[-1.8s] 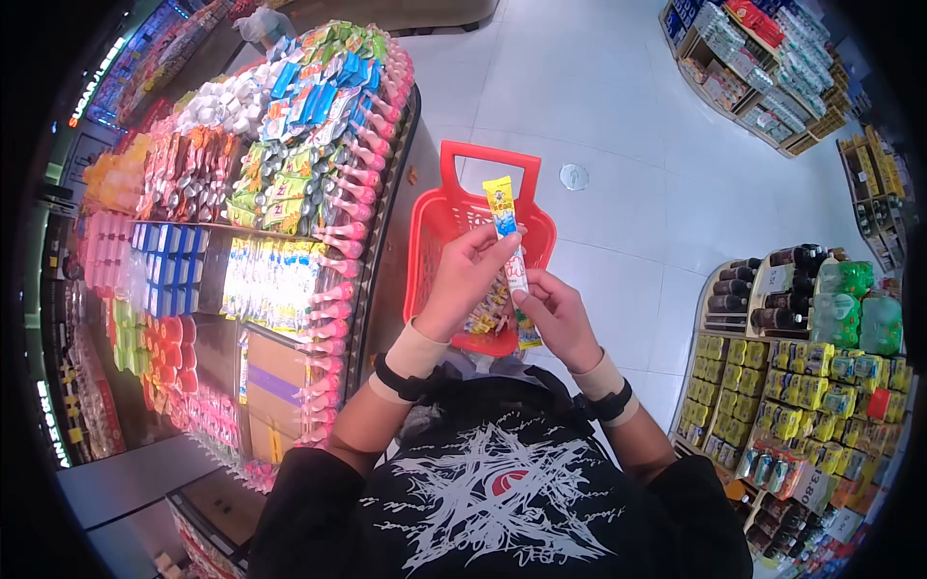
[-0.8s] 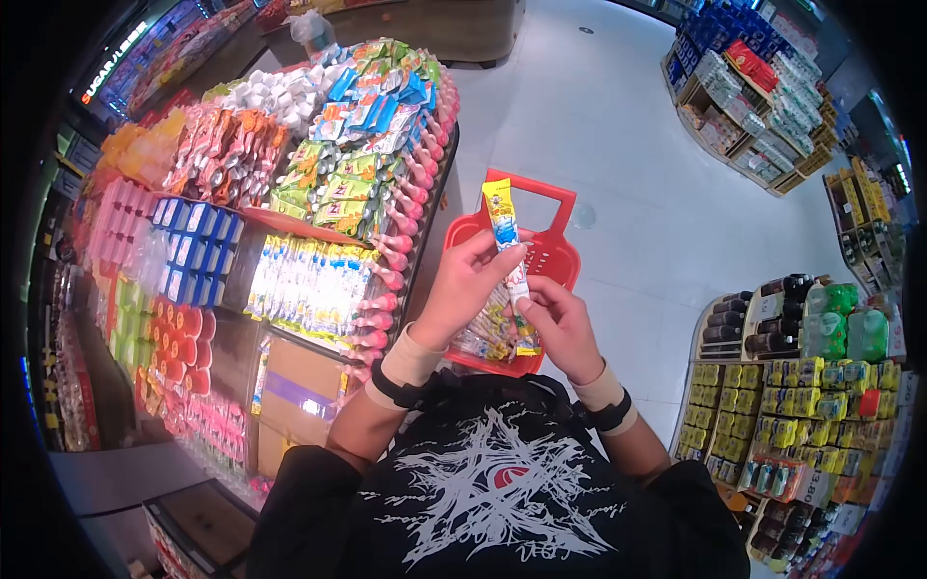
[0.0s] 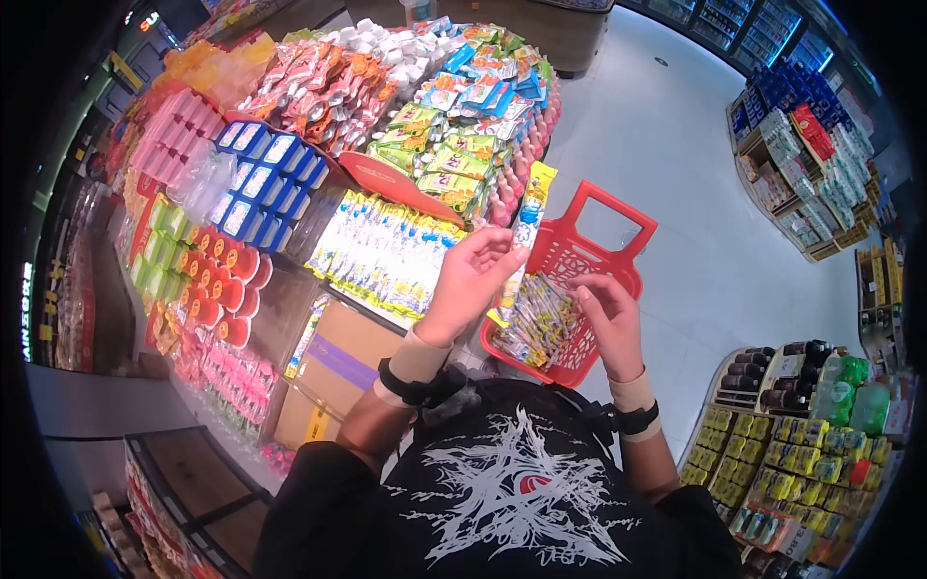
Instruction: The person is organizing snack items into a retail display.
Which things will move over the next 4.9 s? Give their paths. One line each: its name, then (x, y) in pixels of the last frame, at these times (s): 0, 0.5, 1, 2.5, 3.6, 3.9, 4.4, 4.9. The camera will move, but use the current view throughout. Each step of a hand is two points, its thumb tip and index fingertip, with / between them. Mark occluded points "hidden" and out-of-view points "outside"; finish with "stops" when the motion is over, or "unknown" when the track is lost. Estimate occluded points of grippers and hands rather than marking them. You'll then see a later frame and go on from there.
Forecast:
yellow and white candy stick packet: (521, 243) (378, 242) hidden hidden hidden hidden hidden hidden
left hand: (524, 255)/(519, 240) (382, 247)/(374, 238) (374, 234)/(360, 213) (543, 304)/(541, 303) (519, 318)/(518, 323) (524, 314)/(524, 318) (528, 303)/(526, 305) (533, 297)/(528, 295)
right hand: (582, 293)/(577, 281) (612, 293)/(608, 294) (629, 293)/(625, 291) (664, 339)/(658, 340) (571, 331)/(568, 333) (557, 327)/(553, 329) (543, 318)/(542, 321) (540, 316)/(541, 320)

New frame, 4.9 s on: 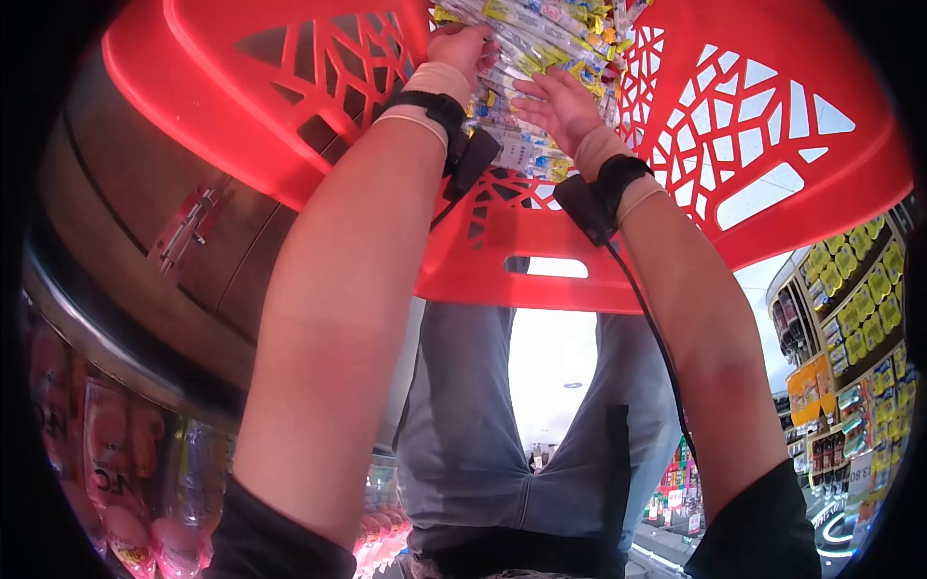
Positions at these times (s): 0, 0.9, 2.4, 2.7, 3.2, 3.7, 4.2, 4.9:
yellow and white candy stick packet: hidden (521, 86) (703, 537) outside hidden hidden hidden hidden
left hand: (488, 28)/(472, 25) (527, 72)/(519, 81) (627, 558)/(642, 516) outside unknown
right hand: (536, 75)/(543, 69) (542, 103)/(541, 98) (783, 536)/(767, 517) unknown

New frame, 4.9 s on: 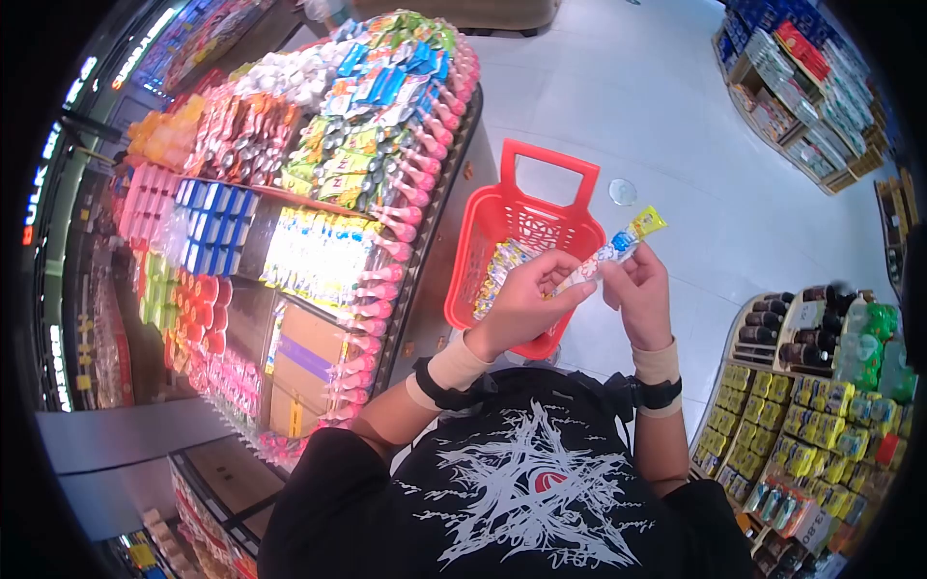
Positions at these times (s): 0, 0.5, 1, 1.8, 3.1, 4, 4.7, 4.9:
yellow and white candy stick packet: (595, 263) (379, 248) (300, 258) hidden hidden hidden hidden hidden
left hand: (586, 293)/(585, 273) (386, 262)/(378, 253) (303, 268)/(294, 263) (314, 237)/(292, 227) (481, 265)/(479, 255) (485, 304)/(479, 305) (491, 307)/(485, 307) (491, 310)/(489, 308)
right hand: (605, 261)/(608, 250) (614, 238)/(606, 245) (606, 210)/(597, 220) (577, 225)/(570, 236) (553, 281)/(549, 289) (518, 313)/(517, 319) (517, 326)/(522, 330) (517, 319)/(520, 326)

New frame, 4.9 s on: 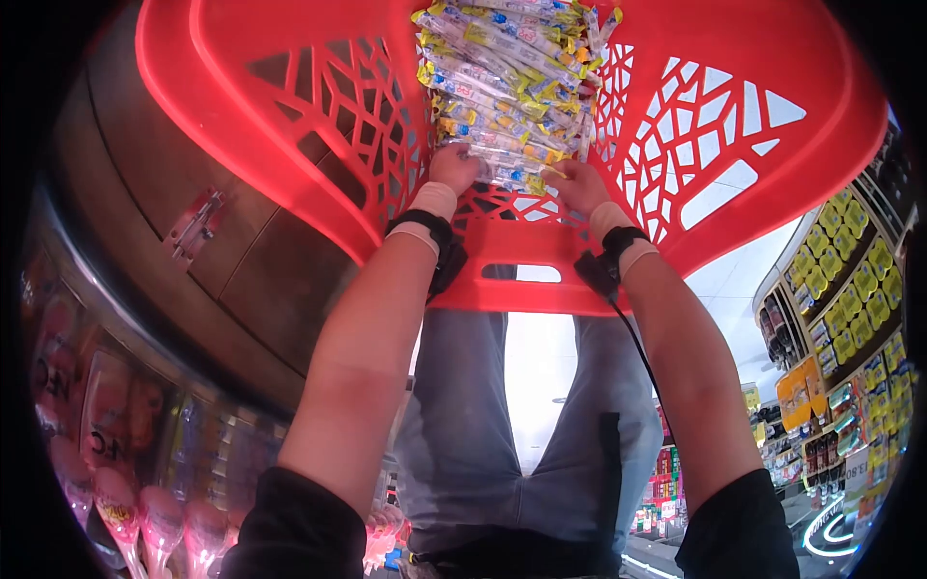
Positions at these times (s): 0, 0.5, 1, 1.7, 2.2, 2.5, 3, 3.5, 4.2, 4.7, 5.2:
yellow and white candy stick packet: (507, 162) (517, 173) (552, 206) (594, 331) (658, 520) outside hidden hidden hidden hidden (191, 568)
left hand: (475, 157)/(466, 149) (483, 183)/(483, 171) (534, 237)/(526, 202) (569, 367)/(567, 325) (612, 540)/(633, 491) outside unknown
right hand: (543, 174)/(552, 176) (557, 168)/(558, 182) (599, 169)/(589, 183) (637, 302)/(627, 293) (696, 551)/(686, 496) unknown

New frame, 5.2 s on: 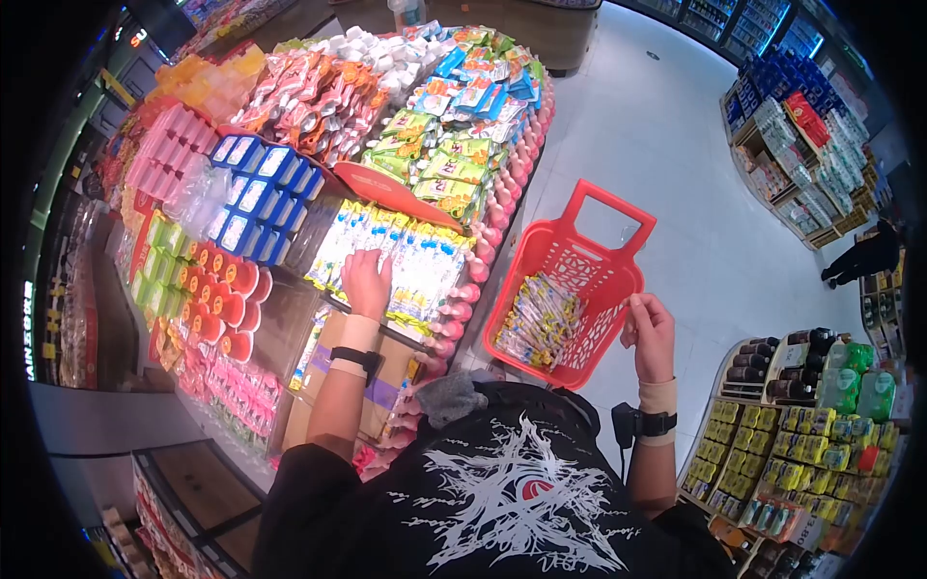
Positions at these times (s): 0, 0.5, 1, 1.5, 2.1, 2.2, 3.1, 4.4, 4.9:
left hand: (388, 261)/(378, 250) (388, 253)/(364, 229) (378, 253)/(343, 239) (369, 253)/(330, 245) (385, 243)/(356, 224) (409, 245)/(389, 223) (568, 306)/(561, 299) (514, 327)/(509, 334) (507, 345)/(504, 345)
right hand: (637, 298)/(626, 305) (622, 297)/(613, 303) (617, 285)/(606, 295) (633, 288)/(622, 295) (661, 297)/(649, 305) (671, 297)/(659, 305) (692, 310)/(684, 318) (560, 337)/(560, 341) (537, 361)/(539, 362)

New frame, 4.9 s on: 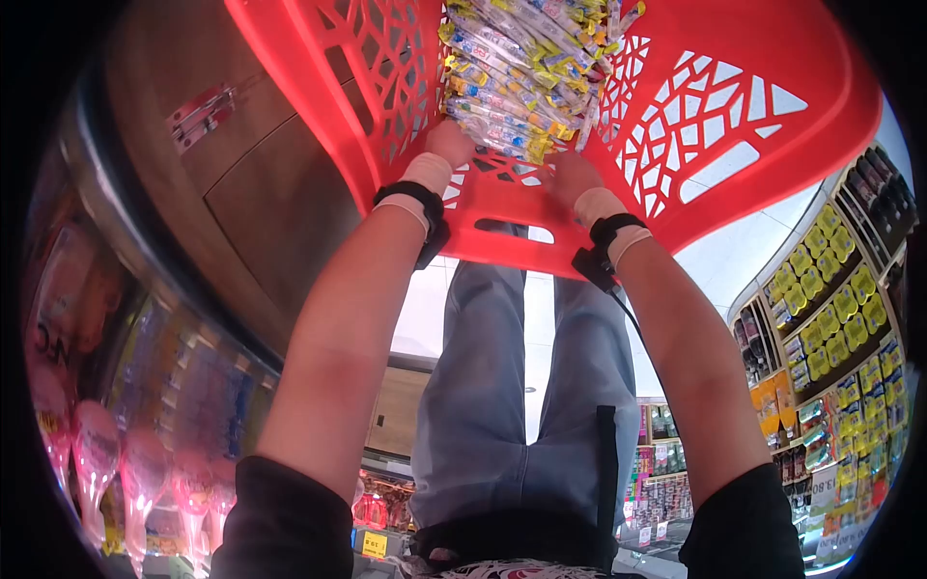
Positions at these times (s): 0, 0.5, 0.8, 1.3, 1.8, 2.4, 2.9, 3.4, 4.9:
yellow and white candy stick packet: hidden hidden (500, 154) (516, 157) (570, 207) (683, 456) hidden hidden hidden
left hand: (466, 138)/(462, 135) (468, 149)/(467, 136) (472, 153)/(473, 139) (503, 157)/(496, 166) (559, 227)/(557, 219) (642, 496)/(650, 452) outside unknown
right hand: (539, 171)/(548, 163) (531, 174)/(541, 162) (537, 174)/(543, 159) (542, 167)/(541, 145) (595, 192)/(593, 177) (805, 418)/(798, 342) unknown

